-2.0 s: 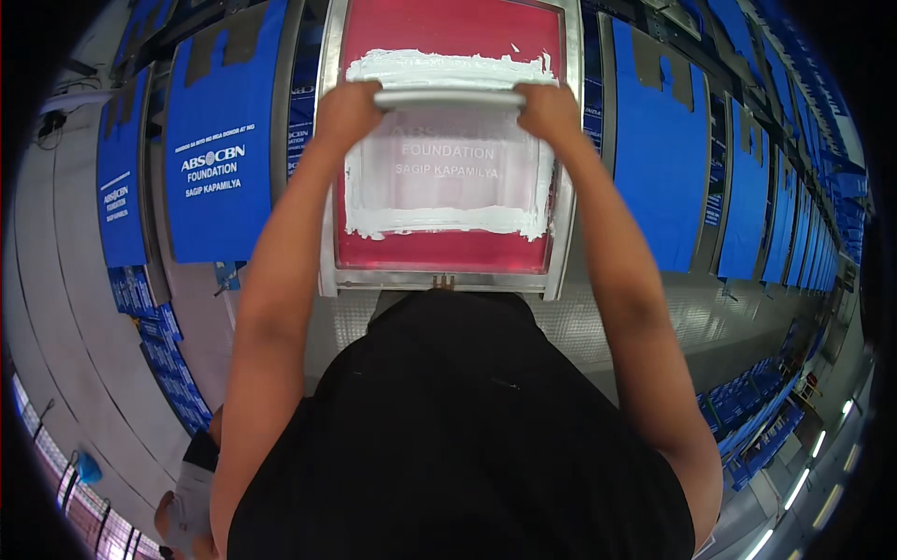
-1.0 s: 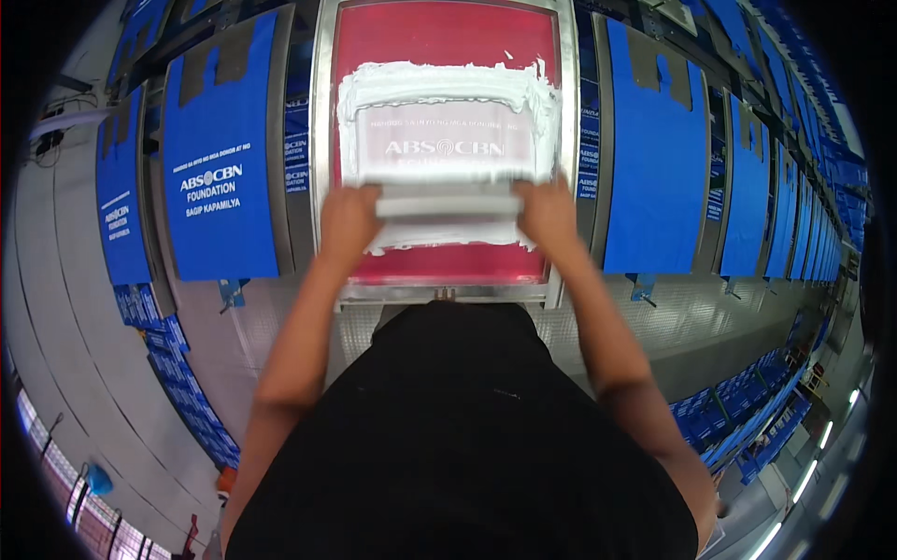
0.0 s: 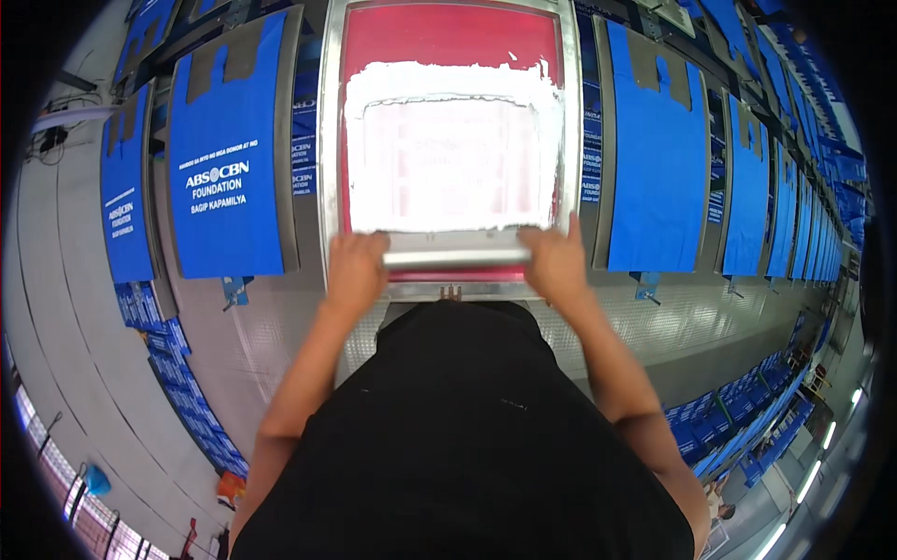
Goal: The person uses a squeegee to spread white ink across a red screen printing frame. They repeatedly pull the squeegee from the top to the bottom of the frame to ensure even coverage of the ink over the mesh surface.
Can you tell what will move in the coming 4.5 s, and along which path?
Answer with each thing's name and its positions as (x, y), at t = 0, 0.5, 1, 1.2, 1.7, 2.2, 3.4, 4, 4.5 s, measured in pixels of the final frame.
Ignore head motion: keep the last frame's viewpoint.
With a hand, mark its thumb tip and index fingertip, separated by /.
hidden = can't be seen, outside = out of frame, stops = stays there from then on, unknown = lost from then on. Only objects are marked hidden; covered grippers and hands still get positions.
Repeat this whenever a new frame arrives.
metal-handled squeegee: (454, 252) (445, 80) (425, 62) (432, 58) (463, 256) (456, 193) (661, 197) (657, 196) (665, 257)
red screen printing frame with metal border: (451, 147) (451, 147) (441, 149) (445, 144) (456, 150) (466, 151) (666, 181) (663, 189) (667, 178)
left hand: (378, 252)/(386, 231) (380, 88)/(363, 65) (454, 309)/(454, 318) (461, 315)/(461, 327) (461, 303)/(457, 317) (405, 282)/(395, 281) (569, 214)/(541, 202) (567, 208)/(538, 196) (636, 254)/(634, 239)
right hand: (534, 246)/(521, 229) (538, 86)/(518, 66) (507, 70)/(489, 49) (504, 68)/(485, 49) (506, 265)/(494, 244) (535, 209)/(538, 188) (707, 216)/(702, 198) (702, 216)/(698, 201) (696, 263)/(695, 253)

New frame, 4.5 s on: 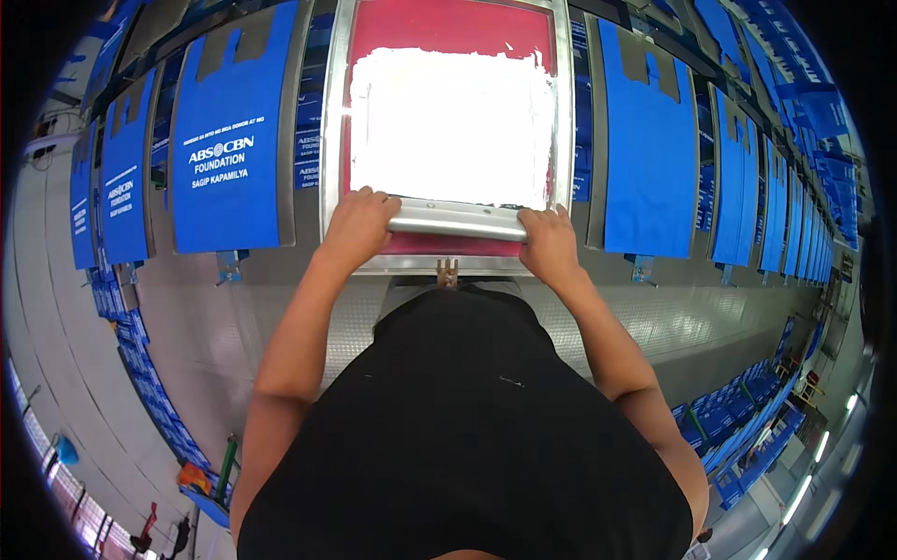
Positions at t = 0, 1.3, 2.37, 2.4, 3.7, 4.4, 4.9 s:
metal-handled squeegee: (457, 221) (449, 155) (452, 226) (452, 212) (446, 46) (460, 190) (455, 201)
left hand: (394, 219)/(387, 201) (383, 168)/(385, 152) (375, 224)/(385, 203) (376, 213)/(385, 192) (426, 260)/(411, 269) (459, 285)/(454, 306) (446, 279)/(431, 293)
right hand: (535, 231)/(528, 217) (526, 168)/(515, 151) (530, 223)/(515, 208) (530, 209)/(515, 194) (534, 60)/(513, 45) (506, 197)/(487, 177) (539, 214)/(542, 191)

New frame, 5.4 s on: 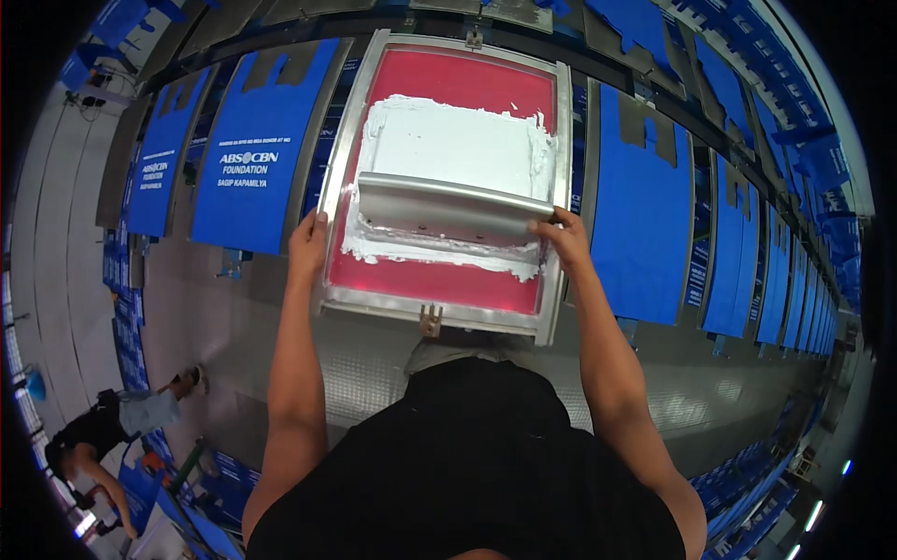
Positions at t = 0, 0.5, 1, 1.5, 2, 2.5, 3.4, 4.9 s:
metal-handled squeegee: (454, 206) (627, 257) (643, 262) (637, 250) (632, 257) (650, 257) (631, 317) (637, 212)
red screen printing frame with metal border: (454, 179) (614, 224) (639, 230) (629, 232) (626, 229) (638, 227) stops
left hand: (323, 217)/(317, 212) (512, 243)/(498, 229) (549, 261)/(532, 248) (550, 246)/(528, 236) (542, 250)/(522, 239) (616, 247)/(617, 235) (586, 320)/(596, 304) (604, 208)/(603, 194)
right hand: (535, 231)/(536, 220) (684, 291)/(686, 268) (694, 284)/(694, 268) (686, 271)/(684, 256) (683, 279)/(681, 265) (689, 277)/(685, 266) (671, 328)/(667, 313) (677, 236)/(669, 222)

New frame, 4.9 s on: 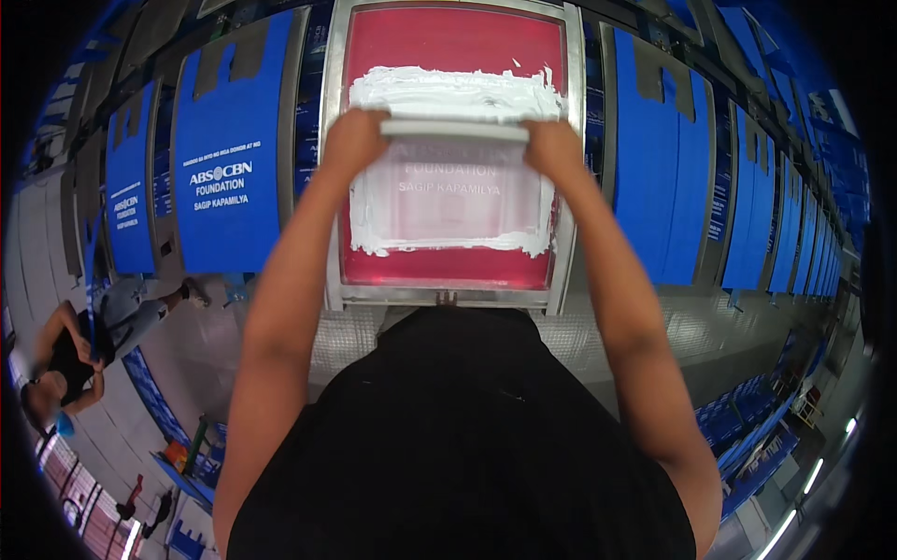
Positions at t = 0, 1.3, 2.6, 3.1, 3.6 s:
metal-handled squeegee: (453, 132) (459, 91) (462, 278) (455, 217) (463, 191)
left hand: (389, 141)/(389, 124) (399, 106)/(391, 87) (461, 313)/(456, 332) (448, 305)/(436, 312) (322, 225)/(312, 213)
right hand: (540, 151)/(527, 132) (543, 114)/(527, 92) (502, 290)/(491, 270) (536, 235)/(538, 210) (540, 205)/(541, 193)

